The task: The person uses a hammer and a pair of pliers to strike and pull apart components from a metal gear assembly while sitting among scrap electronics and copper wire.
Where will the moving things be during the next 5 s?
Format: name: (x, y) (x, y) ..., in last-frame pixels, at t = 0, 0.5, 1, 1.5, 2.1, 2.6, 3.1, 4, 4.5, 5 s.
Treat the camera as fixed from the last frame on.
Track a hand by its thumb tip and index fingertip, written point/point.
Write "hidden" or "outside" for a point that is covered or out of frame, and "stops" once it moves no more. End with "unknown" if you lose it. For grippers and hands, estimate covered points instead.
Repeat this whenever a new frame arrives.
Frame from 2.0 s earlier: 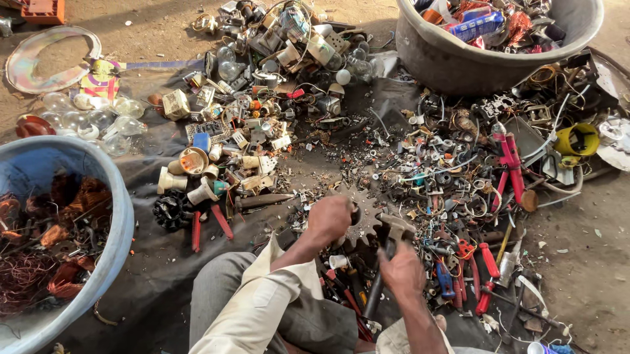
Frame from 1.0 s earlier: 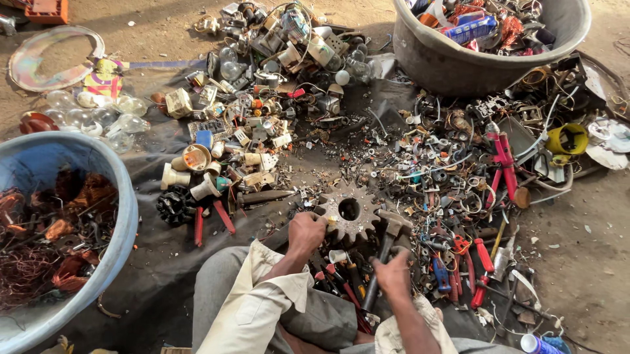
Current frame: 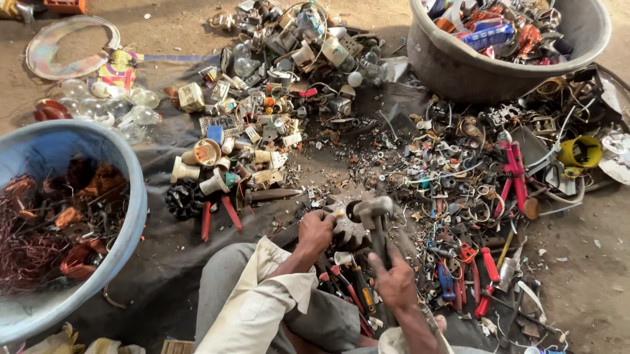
steel hammer with dark handle: (377, 231) (355, 228) (365, 219) (377, 236) (377, 236) (377, 236) (377, 236) (375, 241) (364, 232) (362, 231)
small brass fitting: (337, 214) (332, 222) (332, 227) (370, 244) (375, 246) hidden hidden hidden hidden hidden
small dark metal component: hidden hidden hidden hidden hidden hidden (366, 238) (330, 220) (328, 213) (327, 212)
left hand: (334, 216)/(332, 220) (328, 225)/(324, 228) (327, 225)/(325, 225) (362, 242)/(363, 240) (357, 229)/(358, 228) (340, 198)/(347, 202) (366, 230)/(372, 245) (331, 221)/(329, 223) stops
right hand: (374, 257)/(381, 240) (358, 255)/(369, 231) (362, 249)/(371, 231) (385, 228)/(382, 230) (381, 242)/(376, 239) (428, 179)/(421, 177) (372, 253)/(375, 241) (380, 244)/(370, 250) (364, 257)/(375, 241) (361, 256)/(374, 240)

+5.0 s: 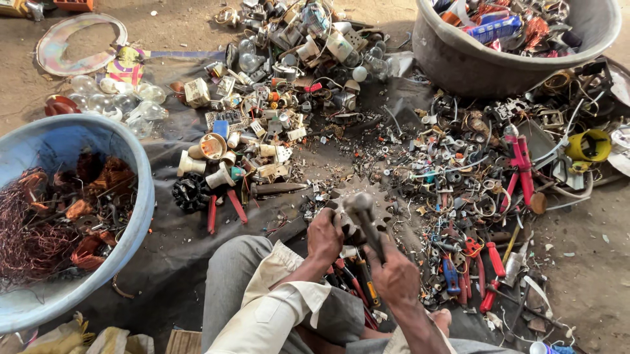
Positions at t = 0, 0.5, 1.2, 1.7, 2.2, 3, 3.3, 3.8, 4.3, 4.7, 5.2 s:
steel hammer with dark handle: (367, 223) (364, 217) (379, 234) stops
red and black handled pliers: (346, 272) (346, 272) (346, 272) (346, 272) (342, 260) (355, 244) (354, 242) (350, 245) stops
small dark metal component: (333, 206) (332, 206) (338, 210) (344, 216) (342, 211) (341, 204) (341, 202) (337, 203) (334, 210) (333, 206) (337, 204)
left hand: (338, 214)/(334, 217) (337, 215)/(335, 217) (335, 217)/(328, 214) (342, 221)/(345, 206) (310, 181)/(312, 183) (330, 198)/(331, 200) (332, 197)/(333, 199) (331, 194)/(336, 202) (324, 200)/(335, 209) (318, 195)/(330, 204) (325, 197)/(336, 203)
right hand: (366, 248)/(379, 233) (366, 239)/(378, 225) (366, 254)/(378, 260) (367, 255)/(380, 255) (347, 270)/(347, 264) (347, 262)/(347, 257) (346, 259)/(346, 246) (343, 260)/(344, 253) (335, 267)/(336, 267) (342, 270)/(344, 255) (341, 267)/(343, 253)

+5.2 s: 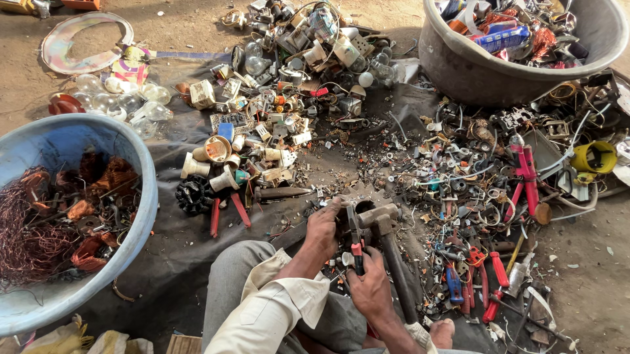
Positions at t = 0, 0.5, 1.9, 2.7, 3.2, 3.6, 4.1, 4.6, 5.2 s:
red and black handled pliers: (356, 250) (356, 250) (386, 244) (372, 248) (370, 247) (369, 247) (363, 251) (378, 247) (363, 252)
left hand: (335, 197)/(345, 204) (337, 199)/(348, 205) (339, 206)/(348, 193) (344, 201)/(350, 196) (349, 207)/(352, 195) (348, 206)/(353, 196) (346, 198)/(358, 204) (330, 194)/(342, 203) (338, 204)/(345, 196)
right hand: (350, 268)/(352, 254) (350, 269)/(351, 257) (383, 271)/(374, 245) (370, 279)/(362, 260) (372, 277)/(367, 259) (370, 276)/(366, 271) (356, 277)/(354, 276) (366, 271)/(366, 264) (356, 278)/(356, 268)

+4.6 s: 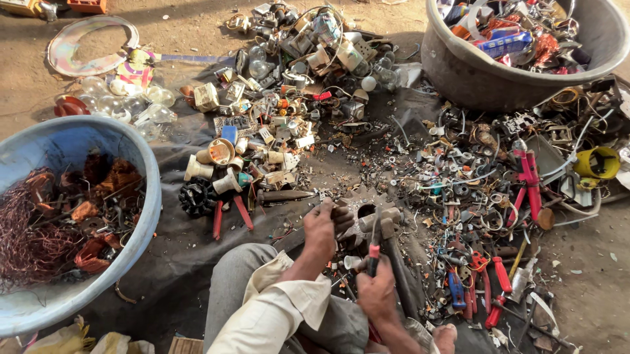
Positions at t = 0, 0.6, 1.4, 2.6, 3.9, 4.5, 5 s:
red and black handled pliers: (374, 251) (360, 255) (357, 258) (359, 255) (403, 237) (375, 261) (346, 279)
small dark metal component: (333, 205) (338, 212) (332, 200) (351, 208) (330, 205) hidden hidden
left hand: (326, 198)/(338, 207) (335, 208)/(342, 200) (326, 196)/(335, 197) (345, 201)/(354, 208) (302, 181)/(344, 186) (291, 183)/(312, 193) (113, 160)/(108, 154)
right hand: (363, 274)/(363, 268) (353, 282)/(353, 272) (353, 286)/(351, 269) (353, 280)/(352, 271) (408, 267)/(395, 232) (378, 284)/(362, 263) (356, 304)/(342, 287)

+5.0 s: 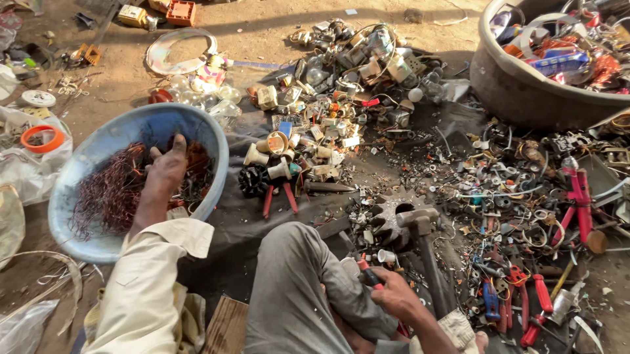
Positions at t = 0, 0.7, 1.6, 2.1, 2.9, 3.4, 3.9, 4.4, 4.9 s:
red and black handled pliers: (367, 271) (360, 272) (382, 257) stops
round white cap: hidden hidden (347, 266) (347, 266) (347, 266) (364, 262) (381, 259) (398, 255) (369, 250)
left hand: (182, 141)/(178, 137) (304, 166)/(303, 162) (347, 183)/(347, 178) (365, 222)/(360, 221) (350, 197)/(337, 196) (360, 255)/(355, 249) (360, 247)/(357, 244) (369, 249)/(346, 231) (364, 237)/(375, 242)
right hand: (375, 297)/(362, 280) (373, 296)/(369, 275) (384, 261)/(392, 250) (392, 265)/(392, 260) (377, 262)/(377, 251) (370, 283)/(372, 282) (378, 267)/(376, 260) (400, 261)/(401, 251) (373, 257)/(378, 248)

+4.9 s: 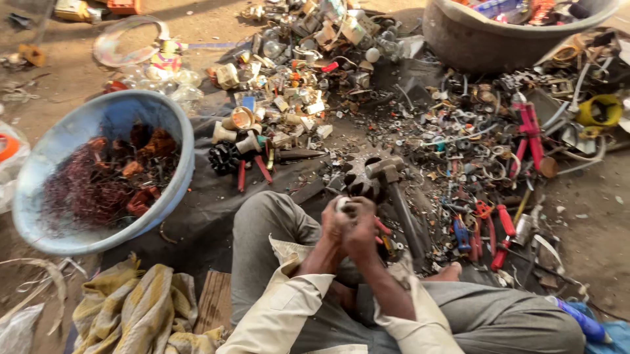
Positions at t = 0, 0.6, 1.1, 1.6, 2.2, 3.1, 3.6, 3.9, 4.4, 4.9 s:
round white cap: (344, 206) (328, 187) (316, 185) hidden hidden hidden hidden hidden hidden hidden
cream plastic bulb holder: hidden hidden hidden hidden hidden hidden hidden (285, 128) (347, 155) (351, 156)
left hand: (340, 198)/(351, 200) (310, 174)/(336, 178) (287, 163)/(303, 161) (216, 198)/(218, 195) (229, 239)/(232, 237) (272, 135)/(274, 135) (288, 122)/(285, 115) (290, 126)/(288, 125) (339, 158)/(350, 150) (348, 161)/(352, 148)
right hand: (348, 211)/(351, 202) (358, 204)/(368, 206) (372, 201)/(373, 193) (337, 223)/(332, 214) (350, 185)/(347, 198) (356, 228)/(362, 226) (329, 232)/(332, 227) (331, 226)/(335, 223) (331, 229)/(333, 226) (336, 228)/(337, 222)

